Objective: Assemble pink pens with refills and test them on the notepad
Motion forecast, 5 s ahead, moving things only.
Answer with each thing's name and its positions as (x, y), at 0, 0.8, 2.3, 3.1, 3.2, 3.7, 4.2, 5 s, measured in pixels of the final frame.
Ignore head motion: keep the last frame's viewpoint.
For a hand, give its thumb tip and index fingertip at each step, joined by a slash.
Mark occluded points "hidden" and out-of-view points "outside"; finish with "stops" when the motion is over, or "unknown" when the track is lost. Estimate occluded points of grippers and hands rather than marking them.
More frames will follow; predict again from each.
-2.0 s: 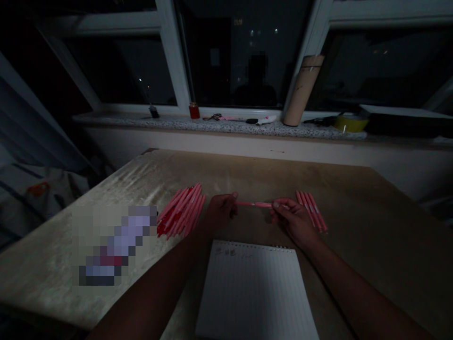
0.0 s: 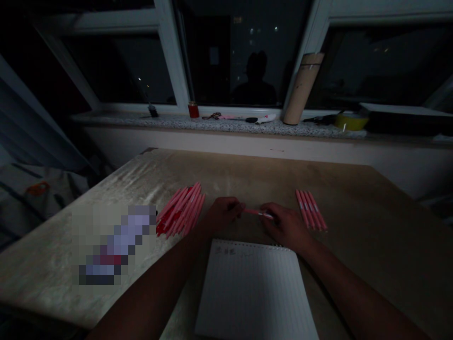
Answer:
plain pink pen barrel half: (248, 211) (245, 208) (244, 205) (240, 201) (241, 201) (241, 201) (242, 201) (240, 196)
pink pen barrel half with white label: (266, 214) (270, 216) (274, 217) (277, 215) (276, 215) (277, 215) (276, 216) (273, 217)
left hand: (244, 205)/(240, 215) (241, 204)/(237, 210) (239, 199)/(236, 207) (233, 193)/(230, 203) (233, 193)/(231, 204) (233, 193)/(231, 202) (237, 196)/(234, 202) (233, 189)/(232, 195)
right hand: (264, 220)/(260, 214) (270, 218)/(267, 219) (271, 219)/(270, 220) (273, 216)/(271, 218) (272, 216)/(271, 218) (272, 216)/(272, 217) (272, 217)/(271, 218) (268, 219)/(267, 219)

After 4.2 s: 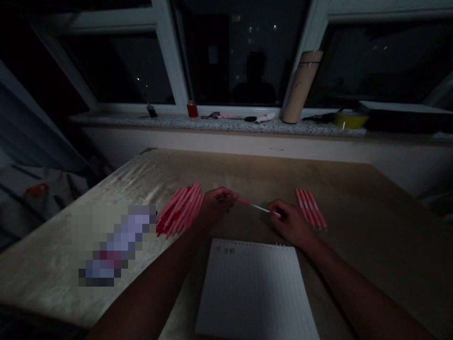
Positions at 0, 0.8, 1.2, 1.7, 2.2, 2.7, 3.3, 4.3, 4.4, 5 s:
thin white pen refill: (260, 208) (257, 209) (256, 206) (259, 203) (261, 202) (258, 210) (249, 209) stops
left hand: (237, 195)/(234, 201) (232, 188)/(232, 195) (231, 187)/(231, 196) (238, 199)/(238, 200) (241, 205)/(242, 201) (251, 207)/(252, 207) (233, 206)/(235, 207) (237, 209)/(236, 208) (238, 210)/(238, 210) (242, 212)/(245, 208)

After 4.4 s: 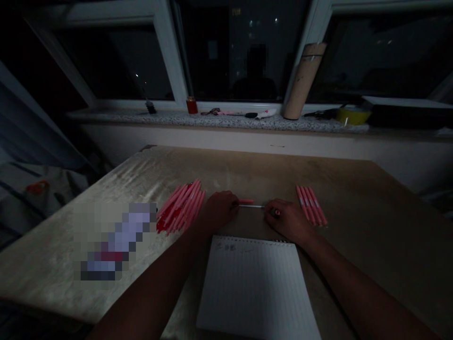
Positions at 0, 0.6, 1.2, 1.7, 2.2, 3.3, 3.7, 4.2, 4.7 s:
pink pen barrel half with white label: (276, 212) (272, 214) (270, 215) (272, 213) (269, 216) (261, 213) stops
left hand: (238, 207)/(238, 207) (242, 209)/(245, 205) (249, 213)/(250, 213) (239, 207)/(237, 208) (258, 221)/(258, 215) (251, 219)/(250, 220) (251, 220)/(251, 222) (253, 222)/(253, 221) (253, 220)/(255, 221)

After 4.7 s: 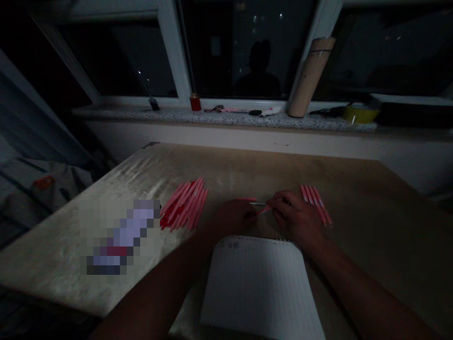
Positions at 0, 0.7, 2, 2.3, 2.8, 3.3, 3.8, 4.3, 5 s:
pink pen barrel half with white label: (265, 210) (267, 209) (270, 197) stops
left hand: (257, 219)/(258, 219) (263, 220)/(263, 210) (256, 215)/(258, 213) (252, 213)/(252, 211) (248, 223)/(245, 220) (246, 213)/(244, 213) (235, 189)/(237, 189) (248, 208)/(245, 189) (234, 186)/(240, 187)
right hand: (275, 208)/(267, 205) (276, 207)/(269, 203) (282, 203)/(274, 196) (280, 204)/(274, 200) (270, 209)/(264, 206) (264, 215)/(261, 214) (283, 195)/(276, 194) (278, 196)/(278, 187) (295, 187)/(284, 187)

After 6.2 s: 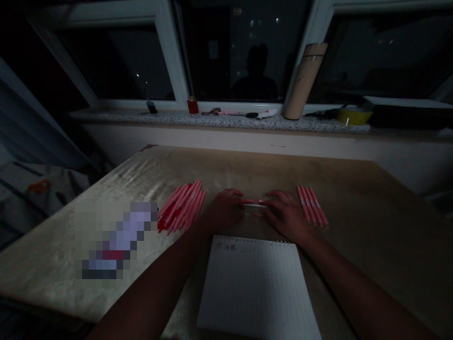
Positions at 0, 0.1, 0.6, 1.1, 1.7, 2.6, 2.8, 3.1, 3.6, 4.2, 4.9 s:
left hand: (242, 214)/(244, 208) (243, 216)/(246, 210) (245, 213)/(249, 209) (256, 215)/(259, 209) (247, 208)/(250, 204) (255, 213)/(256, 209) (255, 213)/(257, 210) (255, 213)/(257, 210) (241, 206)/(242, 203) (247, 211)/(251, 204) (255, 212)/(257, 208)
right hand: (266, 211)/(262, 204) (261, 215)/(260, 211) (261, 215)/(259, 214) (262, 216)/(255, 211) (266, 212)/(259, 206) (263, 215)/(256, 211) (263, 215)/(255, 212) (262, 215)/(256, 213) (263, 212)/(256, 210) stops

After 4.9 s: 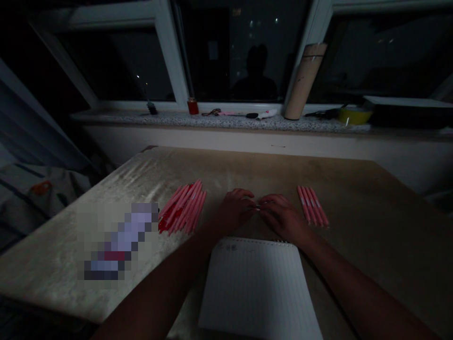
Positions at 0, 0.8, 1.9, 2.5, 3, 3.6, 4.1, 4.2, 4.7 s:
thin white pen refill: (255, 206) (255, 206) (255, 206) (255, 206) (255, 206) (252, 207) (250, 203) (252, 202) (247, 186)
left hand: (256, 212)/(258, 208) (250, 205)/(250, 204) (250, 205)/(251, 203) (250, 203)/(251, 200) (242, 204)/(242, 204) (235, 205)/(235, 205) (238, 199)/(237, 201) (240, 196)/(239, 199) (227, 184)/(228, 185)
right hand: (263, 213)/(257, 209) (277, 204)/(270, 200) (269, 210)/(261, 205) (268, 207)/(262, 204) (270, 204)/(267, 203) (270, 206)/(265, 202) (268, 206)/(264, 203) (269, 206)/(264, 203) (274, 204)/(270, 199)

